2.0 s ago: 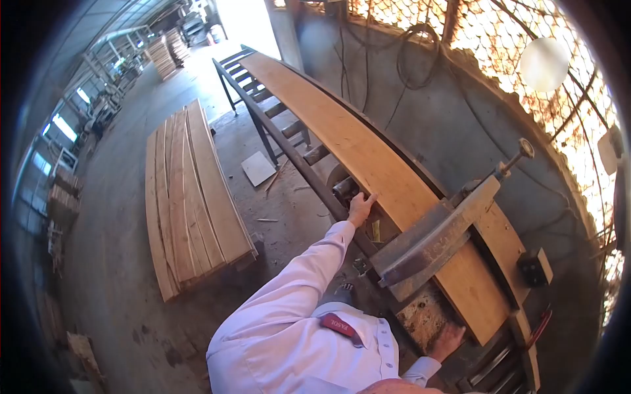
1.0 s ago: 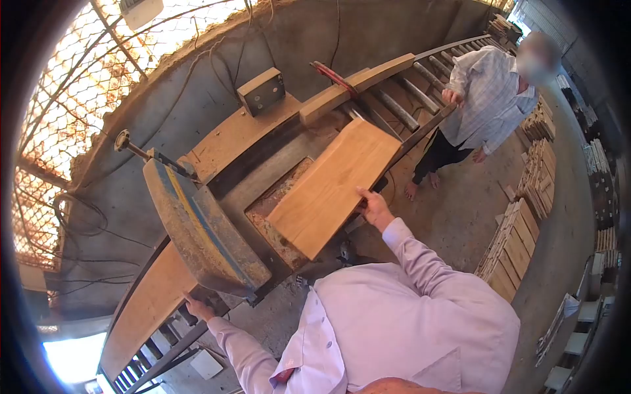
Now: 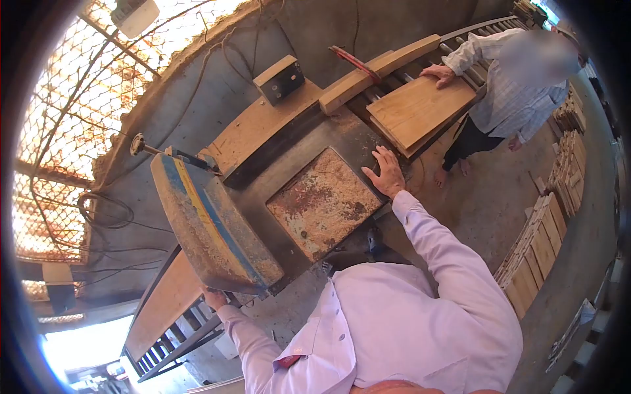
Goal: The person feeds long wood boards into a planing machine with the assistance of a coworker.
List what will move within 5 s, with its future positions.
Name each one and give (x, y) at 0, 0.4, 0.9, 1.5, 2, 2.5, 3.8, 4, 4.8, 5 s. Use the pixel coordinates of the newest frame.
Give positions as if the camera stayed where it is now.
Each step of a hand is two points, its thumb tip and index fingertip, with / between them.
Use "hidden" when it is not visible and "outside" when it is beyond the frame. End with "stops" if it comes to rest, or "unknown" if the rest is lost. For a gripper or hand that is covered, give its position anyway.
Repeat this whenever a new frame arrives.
long wooden board: (173, 295) (186, 272) (189, 269) (210, 242) (223, 227) (242, 214) (221, 231) (218, 241) (182, 281) (176, 284)
short cut wooden board: hidden hidden hidden hidden hidden hidden hidden hidden (330, 180) (375, 147)
left hand: (201, 282)/(205, 277) (225, 278)/(226, 273) (203, 279)/(205, 275) (241, 266)/(241, 261) (215, 278)/(213, 273) (212, 281)/(210, 274) (202, 282)/(207, 278) (201, 283)/(205, 280) (203, 282)/(210, 277) (202, 282)/(210, 276)
right hand: (366, 168)/(376, 151) (364, 169)/(372, 152) (364, 168)/(374, 150) (348, 152)/(358, 143) (346, 149)/(356, 144) (351, 149)/(359, 144) (350, 147)/(357, 141) (349, 159)/(350, 157) (350, 188)/(349, 186) (401, 149)/(398, 148)

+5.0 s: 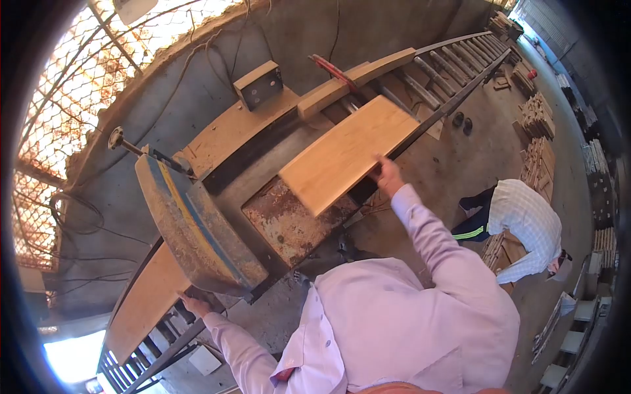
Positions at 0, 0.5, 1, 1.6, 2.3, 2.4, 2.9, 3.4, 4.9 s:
long wooden board: (150, 294) (145, 302) (163, 275) (184, 246) (217, 213) (217, 213) (198, 236) (191, 252) (166, 275)
short cut wooden board: (349, 154) (398, 102) stops
left hand: (176, 291)/(184, 285) (173, 293)/(178, 286) (206, 283)/(206, 279) (182, 286)/(184, 279) (205, 283)/(208, 277) (197, 284)/(200, 277) (181, 287)/(190, 288) (178, 287)/(190, 289) (184, 284)/(186, 285)
right hand: (376, 153)/(373, 153) (360, 155)/(366, 144) (347, 163)/(358, 149) (346, 162)/(357, 149) (320, 149)/(331, 141) (320, 149)/(331, 141) (320, 150)/(330, 142) (317, 150)/(327, 143) (320, 167)/(322, 168)

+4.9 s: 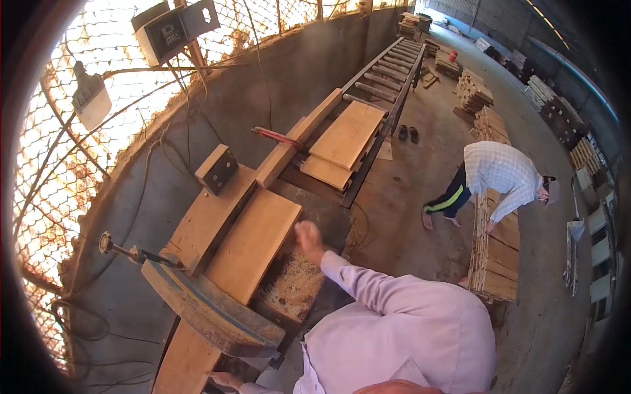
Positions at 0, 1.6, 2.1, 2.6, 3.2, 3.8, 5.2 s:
long wooden board: (187, 364) (178, 379) (211, 328) (223, 301) (226, 287) (223, 295) (219, 298)
left hand: (207, 369)/(209, 369) (211, 370)/(204, 368) (218, 367)/(218, 363) (219, 363)/(220, 360) (205, 374)/(207, 369) (214, 367)/(211, 366) (204, 370)/(208, 367)
right hand: (293, 227)/(295, 227) (320, 206)/(321, 199) (307, 222)/(309, 207) (299, 219)/(303, 205) (287, 216)/(290, 207) (285, 215)/(291, 204) (285, 211)/(294, 197)

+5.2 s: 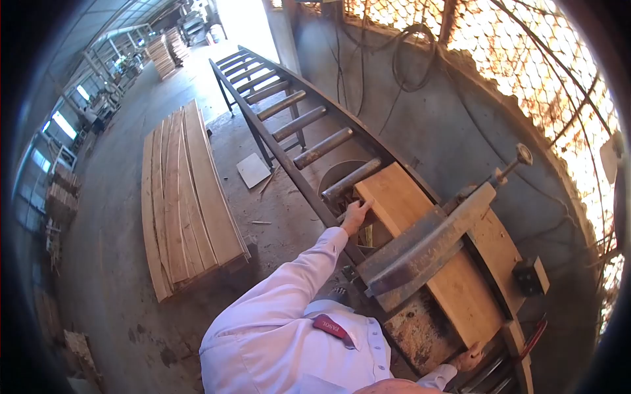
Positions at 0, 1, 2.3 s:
long wooden board: (439, 256) (431, 255) (298, 214)
left hand: (371, 202)/(371, 205) (377, 209)/(380, 213) (272, 253)/(265, 235)
right hand: (478, 343)/(482, 351) (450, 331)/(453, 322) outside

